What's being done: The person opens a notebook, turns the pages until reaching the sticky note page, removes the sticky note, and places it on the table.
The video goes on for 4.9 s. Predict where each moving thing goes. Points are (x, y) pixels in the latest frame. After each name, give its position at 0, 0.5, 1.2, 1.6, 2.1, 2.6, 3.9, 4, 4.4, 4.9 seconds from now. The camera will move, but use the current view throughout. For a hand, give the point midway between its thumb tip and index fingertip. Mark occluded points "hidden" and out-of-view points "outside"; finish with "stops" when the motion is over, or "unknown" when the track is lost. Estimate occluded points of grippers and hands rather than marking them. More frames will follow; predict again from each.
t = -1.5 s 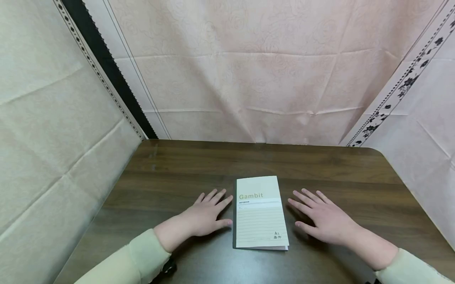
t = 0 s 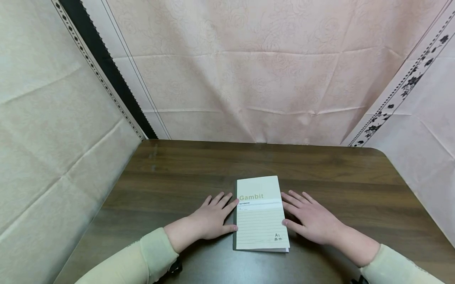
Gambit lined notebook: (260, 214) (260, 214) (255, 214) (253, 217) (245, 222) (245, 222) (246, 215) (245, 215) (240, 214) (235, 213)

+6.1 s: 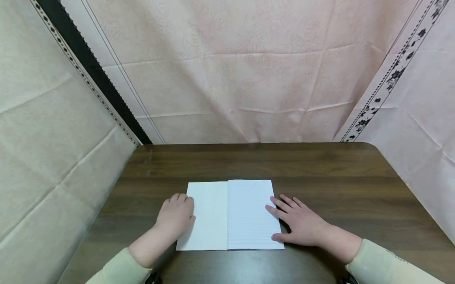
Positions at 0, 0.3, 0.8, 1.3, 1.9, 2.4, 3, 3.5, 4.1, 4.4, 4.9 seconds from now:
Gambit lined notebook: (229, 215) (229, 215) (231, 214) (233, 215) (233, 215) hidden hidden hidden (232, 202) stops
left hand: (191, 211) (214, 211) (229, 212) stops

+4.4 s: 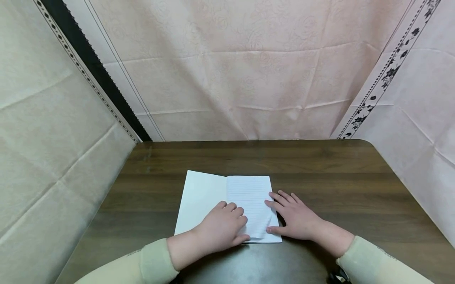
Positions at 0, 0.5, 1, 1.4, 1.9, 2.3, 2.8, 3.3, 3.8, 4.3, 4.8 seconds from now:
Gambit lined notebook: (230, 198) (230, 198) (230, 198) (230, 198) (232, 192) (252, 206) (234, 207) (229, 209) stops
left hand: (242, 231) (247, 233) (247, 232) (250, 228) (250, 216) (244, 205) (218, 205) (195, 211) (185, 214) (177, 220) (174, 226)

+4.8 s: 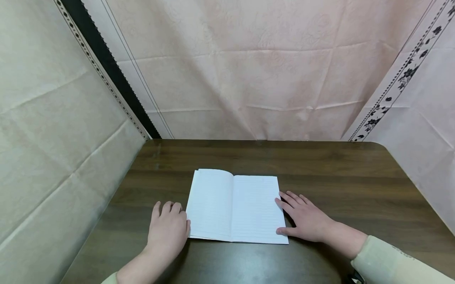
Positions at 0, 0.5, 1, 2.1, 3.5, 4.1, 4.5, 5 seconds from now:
left hand: (182, 223) (182, 230) (184, 231) (213, 214) (233, 207) unknown

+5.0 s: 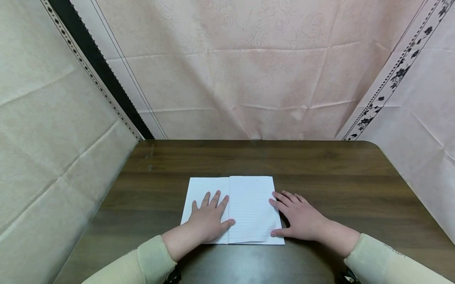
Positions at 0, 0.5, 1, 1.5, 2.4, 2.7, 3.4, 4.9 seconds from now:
Gambit lined notebook: (233, 210) (233, 210) (233, 197) (232, 200) (233, 199) (232, 199) (232, 192) (230, 210)

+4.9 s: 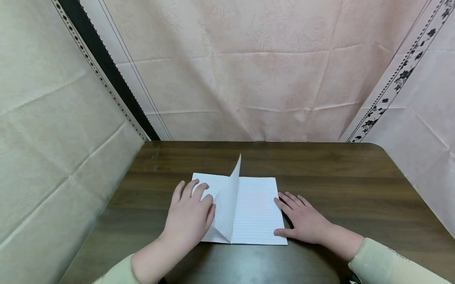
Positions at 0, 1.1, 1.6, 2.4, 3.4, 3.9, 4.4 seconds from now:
left hand: (209, 206) (183, 223) (182, 226) (181, 231) (207, 214) (232, 208) (232, 206)

